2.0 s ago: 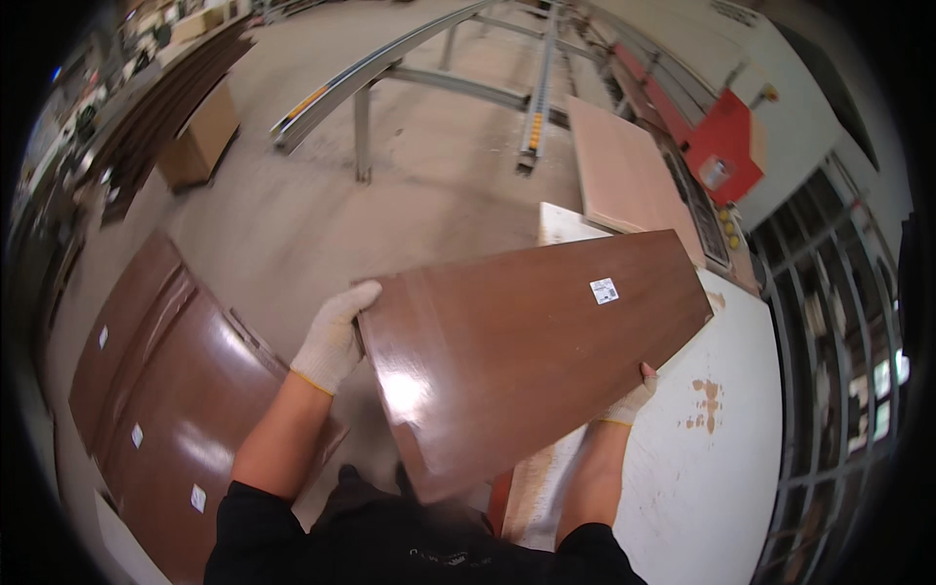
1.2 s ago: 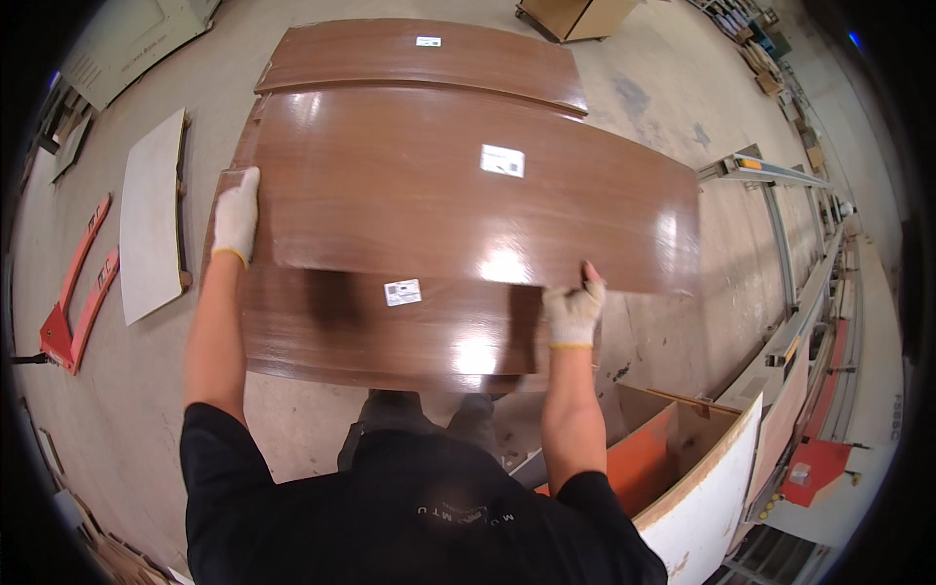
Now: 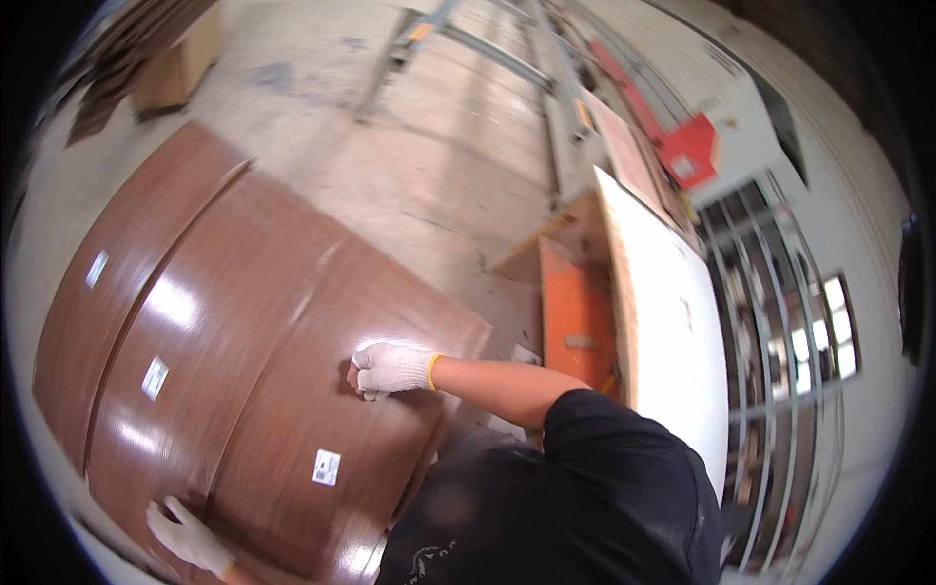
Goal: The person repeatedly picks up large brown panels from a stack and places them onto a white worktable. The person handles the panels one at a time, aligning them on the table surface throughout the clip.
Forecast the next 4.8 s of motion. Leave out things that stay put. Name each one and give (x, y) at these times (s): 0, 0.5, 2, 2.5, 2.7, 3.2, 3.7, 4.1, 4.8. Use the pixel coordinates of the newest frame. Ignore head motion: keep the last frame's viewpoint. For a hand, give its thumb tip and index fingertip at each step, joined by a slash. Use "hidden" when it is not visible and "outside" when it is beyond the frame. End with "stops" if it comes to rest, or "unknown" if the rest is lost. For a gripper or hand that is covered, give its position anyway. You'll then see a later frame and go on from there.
medium brown wood panel: hidden (687, 211) (660, 279) (594, 236) (540, 235) (327, 447) (361, 278) stops
left hand: (163, 498)/(150, 505) (300, 380)/(277, 365) (645, 257)/(638, 260) (536, 207)/(535, 211) (396, 320)/(399, 325) outside (232, 576)/(228, 584) (414, 326)/(394, 315) (625, 272)/(625, 257)
right hand: (362, 381)/(360, 386) (613, 314)/(606, 310) (671, 302)/(670, 292) (659, 276)/(651, 251) (632, 287)/(618, 257) (430, 374)/(412, 367) (501, 396)/(490, 398) (637, 286)/(633, 282) (662, 234)/(655, 234)

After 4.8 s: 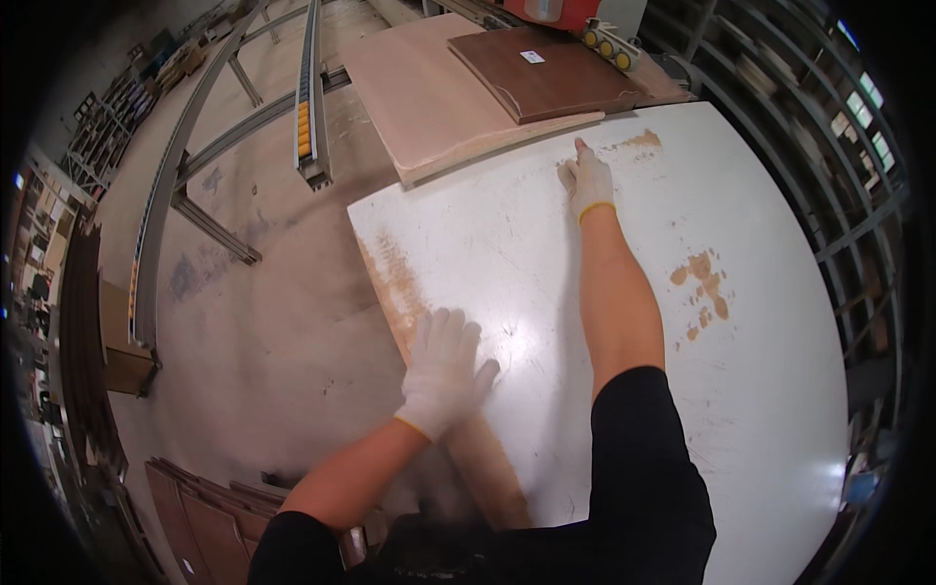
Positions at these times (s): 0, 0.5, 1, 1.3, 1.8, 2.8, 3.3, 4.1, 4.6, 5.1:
small brown wood panel: (541, 70) (547, 74) (636, 196) (670, 289) outside outside (204, 584) (212, 579) stops
wide brown wood panel: hidden hidden hidden hidden hidden hidden hidden hidden (516, 89) (608, 136)
left hand: (491, 362)/(475, 335) (490, 362)/(477, 337) (492, 353)/(477, 321) (517, 411)/(504, 342) outside/(131, 544) outside outside outside (308, 563)/(293, 550) (581, 214)/(574, 214)
right hand: (579, 144)/(574, 146) (562, 109)/(569, 118) (637, 254)/(638, 237) (632, 378)/(645, 332) (375, 505)/(314, 560) (204, 574)/(198, 565) (212, 571)/(208, 565) (346, 547)/(340, 531) (615, 373)/(618, 350) (611, 395)/(608, 385)

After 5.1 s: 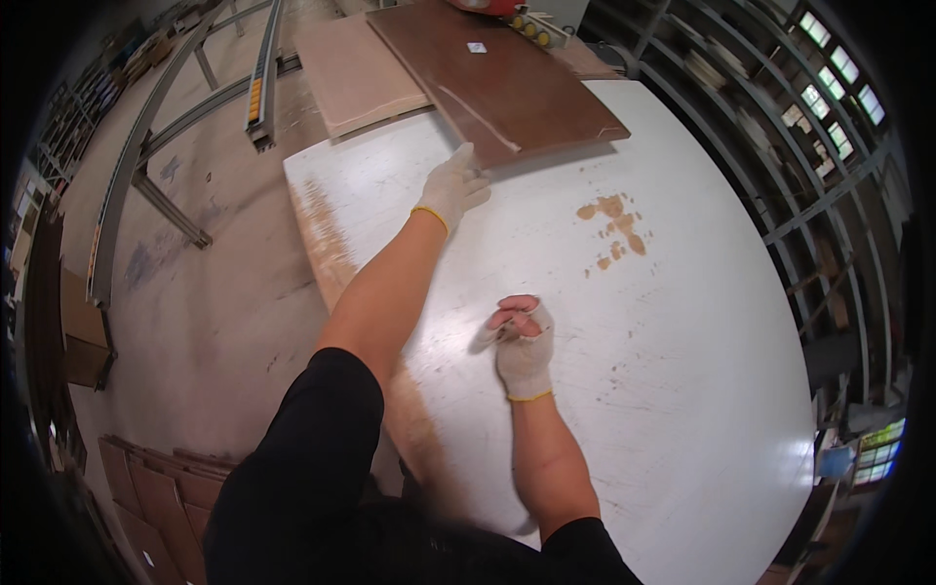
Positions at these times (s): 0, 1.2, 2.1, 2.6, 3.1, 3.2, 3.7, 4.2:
wide brown wood panel: (494, 80) (262, 351) outside outside (248, 574) stops
left hand: (473, 151)/(472, 158) (191, 435)/(213, 438) outside outside outside outside outside (249, 507)/(244, 496)
right hand: (505, 315)/(502, 305) (474, 231)/(458, 218) (295, 526)/(286, 507) (281, 522)/(280, 514) (410, 494)/(412, 488) (433, 485)/(435, 469) (426, 473)/(420, 459) (469, 360)/(462, 338)

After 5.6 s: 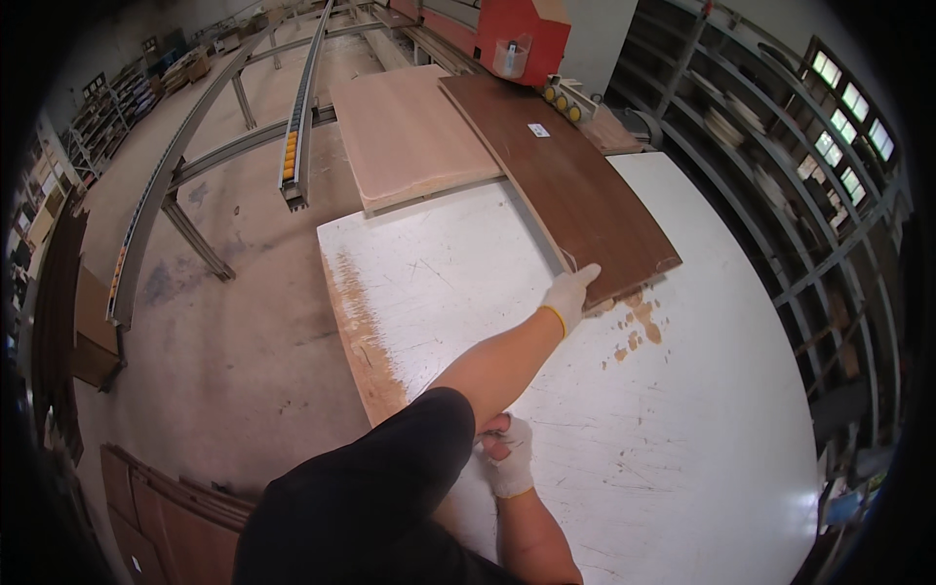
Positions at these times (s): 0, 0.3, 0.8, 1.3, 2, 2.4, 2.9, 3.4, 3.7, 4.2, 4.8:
long narrow brown wood panel: (563, 178) (558, 238) (399, 343) (140, 509) hidden (135, 570) (137, 561) (131, 540) stops
long brown wood panel: hidden hidden hidden hidden hidden hidden hidden hidden hidden (521, 132) (612, 184)
left hand: (593, 265)/(598, 268) (524, 336)/(535, 336) (240, 381)/(264, 370) (167, 572)/(175, 563) outside outside outside outside outside (224, 562)/(215, 551) (590, 237)/(588, 247)
right hand: (484, 441)/(479, 430) (658, 377)/(653, 369) (563, 287)/(538, 276) (248, 488)/(230, 415) (136, 567)/(129, 554) (138, 563)/(134, 554) (140, 559)/(139, 553) outside (305, 557)/(306, 539) (559, 433)/(560, 415) (497, 495)/(496, 485)

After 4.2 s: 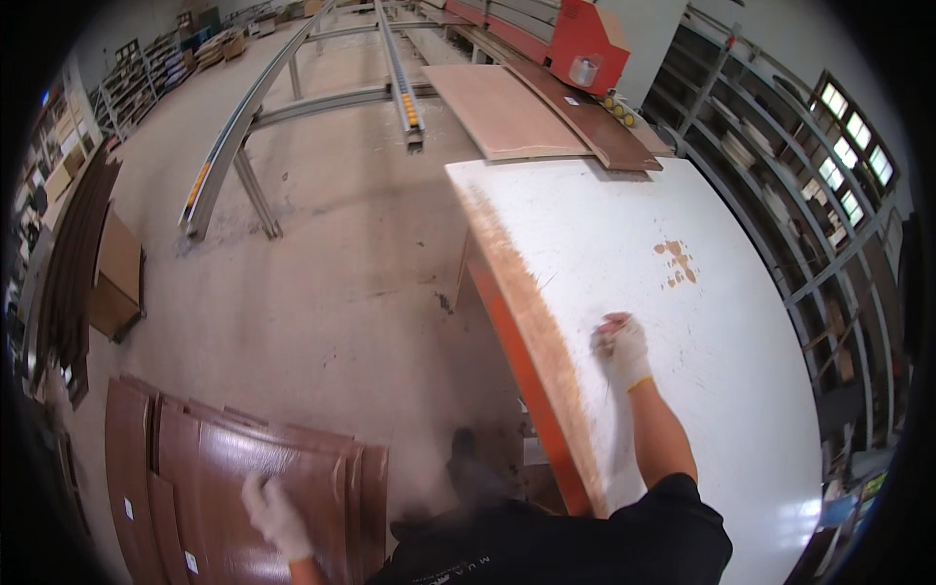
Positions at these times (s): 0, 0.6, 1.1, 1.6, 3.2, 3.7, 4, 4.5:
long brown wood panel: (582, 117) (634, 165) (634, 198) (569, 280) (213, 547) (209, 539) (188, 528) (188, 528)
left hand: (274, 490)/(262, 479) (616, 200)/(614, 210) (598, 255)/(597, 251) (436, 302)/(452, 299) outside outside outside outside
right hand: (606, 334)/(605, 321) (571, 372)/(569, 364) (701, 329)/(690, 319) (643, 264)/(624, 252) (229, 493)/(227, 489) (246, 512)/(253, 516) (319, 537)/(321, 538) (598, 449)/(593, 440)

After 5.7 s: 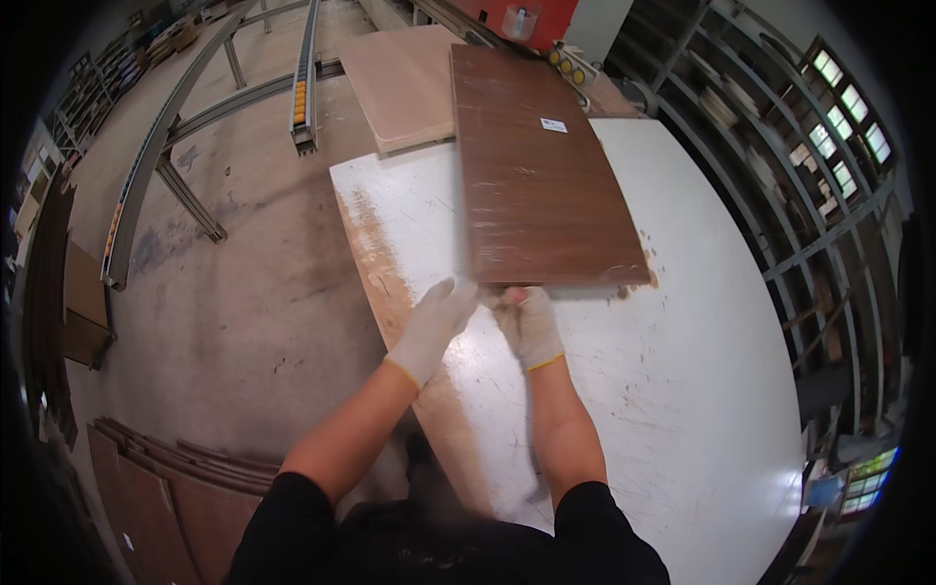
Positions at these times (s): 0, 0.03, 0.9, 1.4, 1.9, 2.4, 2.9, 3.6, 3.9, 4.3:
wide scuffed brown wood panel: (538, 168) (536, 175) (332, 313) (239, 548) outside (270, 557) stops
left hand: (469, 299)/(460, 286) (472, 295)/(466, 282) (170, 409)/(186, 398) outside outside outside outside outside outside (323, 415)/(322, 394)
right hand: (507, 293)/(504, 260) (497, 301)/(492, 274) (502, 206)/(460, 196) (276, 434)/(267, 419) (309, 555)/(308, 548) (333, 533)/(342, 532) (378, 557)/(381, 544) (390, 535)/(386, 517) (532, 389)/(531, 380) (506, 340)/(502, 332)

